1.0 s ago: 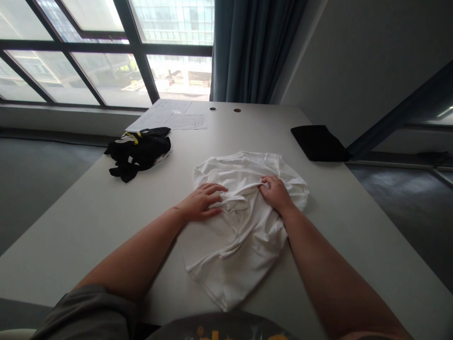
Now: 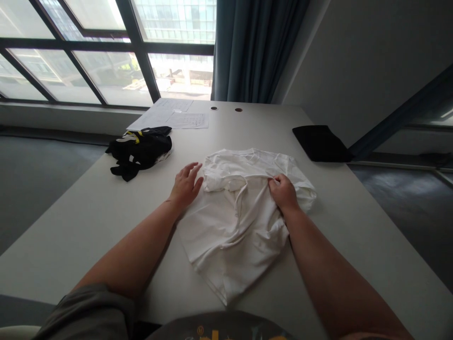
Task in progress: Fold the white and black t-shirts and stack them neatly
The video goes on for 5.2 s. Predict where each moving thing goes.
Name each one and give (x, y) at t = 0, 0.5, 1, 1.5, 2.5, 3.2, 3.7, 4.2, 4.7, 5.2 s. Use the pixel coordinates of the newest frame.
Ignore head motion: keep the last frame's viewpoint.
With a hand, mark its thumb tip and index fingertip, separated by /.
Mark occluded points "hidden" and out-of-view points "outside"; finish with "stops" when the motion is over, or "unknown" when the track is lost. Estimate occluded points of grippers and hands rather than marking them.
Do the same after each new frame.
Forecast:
left hand: (203, 179)/(204, 167) (218, 198)/(221, 188) (218, 203)/(217, 205) (215, 188)/(217, 193) (202, 183)/(196, 173) (204, 184)/(203, 176) (218, 197)/(224, 189) (211, 196)/(218, 193) (201, 187)/(206, 186) (206, 182)/(211, 184)
right hand: (269, 180)/(270, 181) (255, 188)/(254, 182) (255, 189)/(257, 190) (251, 190)/(256, 195) (262, 185)/(263, 178) (261, 185)/(259, 179) (248, 196)/(249, 191) (254, 189)/(256, 192) (260, 184)/(263, 189) (254, 188)/(249, 185)

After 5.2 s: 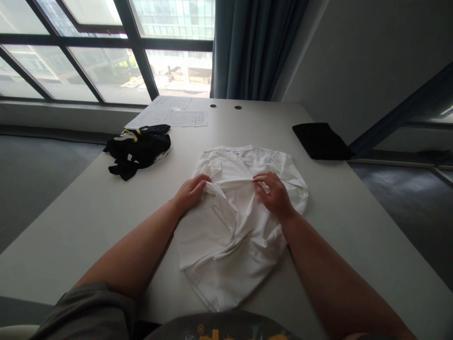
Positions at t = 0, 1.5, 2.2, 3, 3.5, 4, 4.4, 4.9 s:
white t-shirt: (237, 213) (238, 213) (235, 218) (236, 214) (241, 215) (244, 215) stops
left hand: (205, 181)/(210, 183) (217, 192)/(217, 185) (203, 182)/(198, 172) (187, 174)/(175, 169) (197, 179)/(193, 170) (189, 175)/(185, 167) (179, 181)/(171, 171) (191, 182)/(190, 172)
right hand: (253, 186)/(248, 183) (213, 245)/(212, 244) (259, 185)/(263, 177) (272, 181)/(275, 172) (301, 178)/(308, 173) (308, 179)/(315, 175) (320, 186)/(328, 181) (291, 186)/(293, 177)

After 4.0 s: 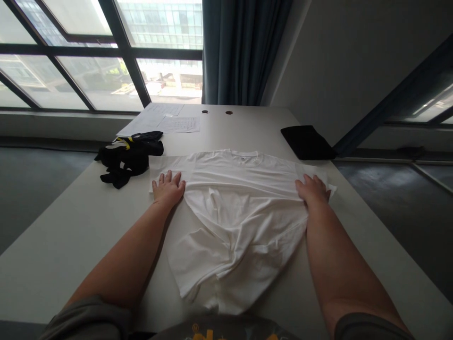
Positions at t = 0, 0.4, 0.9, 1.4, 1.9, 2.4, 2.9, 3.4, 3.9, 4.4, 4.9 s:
left hand: (183, 180)/(180, 172) (173, 186)/(165, 177) (186, 187)/(184, 177) (185, 187)/(185, 178) unknown
right hand: (298, 179)/(304, 175) (309, 185)/(316, 180) (282, 186)/(283, 177) (329, 189)/(337, 187) (332, 191)/(337, 187) (313, 183)/(320, 180) (308, 178)/(316, 175) (320, 176)/(317, 173) (227, 229)/(221, 214) (247, 231)/(244, 223) (264, 239)/(268, 239)

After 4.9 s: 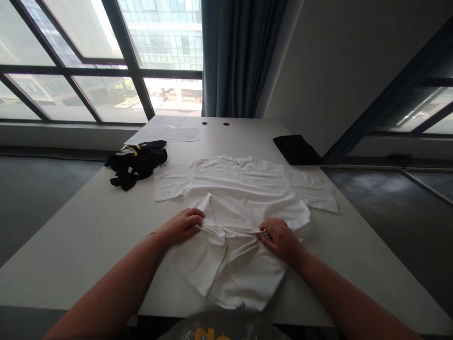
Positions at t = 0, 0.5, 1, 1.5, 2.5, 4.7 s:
white t-shirt: (239, 221) (242, 222) (243, 223) (244, 227) (239, 225) (247, 227)
left hand: (200, 229)/(201, 229) (192, 232)/(190, 234) (182, 224)/(189, 227) (197, 221)/(190, 225) (202, 171)/(197, 164) unknown
right hand: (258, 233)/(261, 234) (270, 241)/(276, 245) (271, 239)/(275, 243) (276, 227)/(276, 230) (257, 178)/(263, 172) (315, 193)/(308, 194)

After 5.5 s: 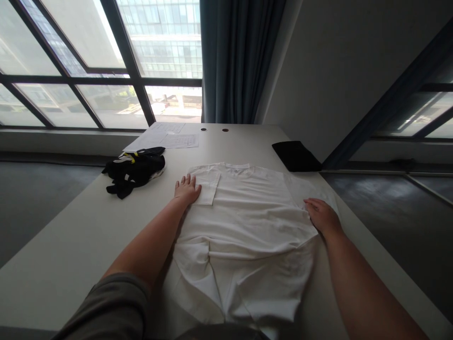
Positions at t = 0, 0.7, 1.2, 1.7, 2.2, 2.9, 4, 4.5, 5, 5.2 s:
white t-shirt: (243, 236) (238, 237) (237, 238) (238, 240) (234, 234) stops
left hand: (200, 185)/(195, 176) (187, 177)/(187, 172) (209, 244)/(218, 228) (213, 239)/(215, 235) (209, 180)/(204, 173) (207, 175)/(202, 169) (180, 204)/(180, 193) stops
right hand: (308, 204)/(303, 202) (260, 222)/(254, 207) (242, 254)/(234, 233) (240, 210)/(241, 199) (238, 178)/(244, 172) (238, 175)/(243, 168) (302, 186)/(310, 182) (312, 188)/(315, 189) (313, 185)/(306, 176) (297, 181)/(289, 176)

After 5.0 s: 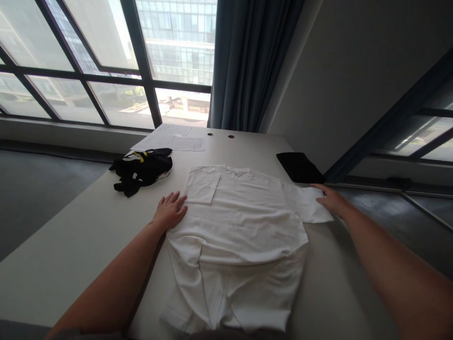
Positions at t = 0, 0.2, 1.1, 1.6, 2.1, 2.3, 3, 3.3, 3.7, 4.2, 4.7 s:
white t-shirt: (239, 237) (238, 237) (235, 235) (236, 235) (236, 235) (236, 236) (230, 225) (230, 223) stops
right hand: (318, 197)/(310, 187) (302, 192)/(294, 186) (270, 190)/(273, 185) (267, 187)/(273, 181) (263, 197)/(266, 189) (260, 203)/(263, 194) (253, 184)/(256, 177) (251, 179)/(254, 174) (242, 169)/(243, 168) (242, 167)/(245, 164) (240, 166)/(242, 163)

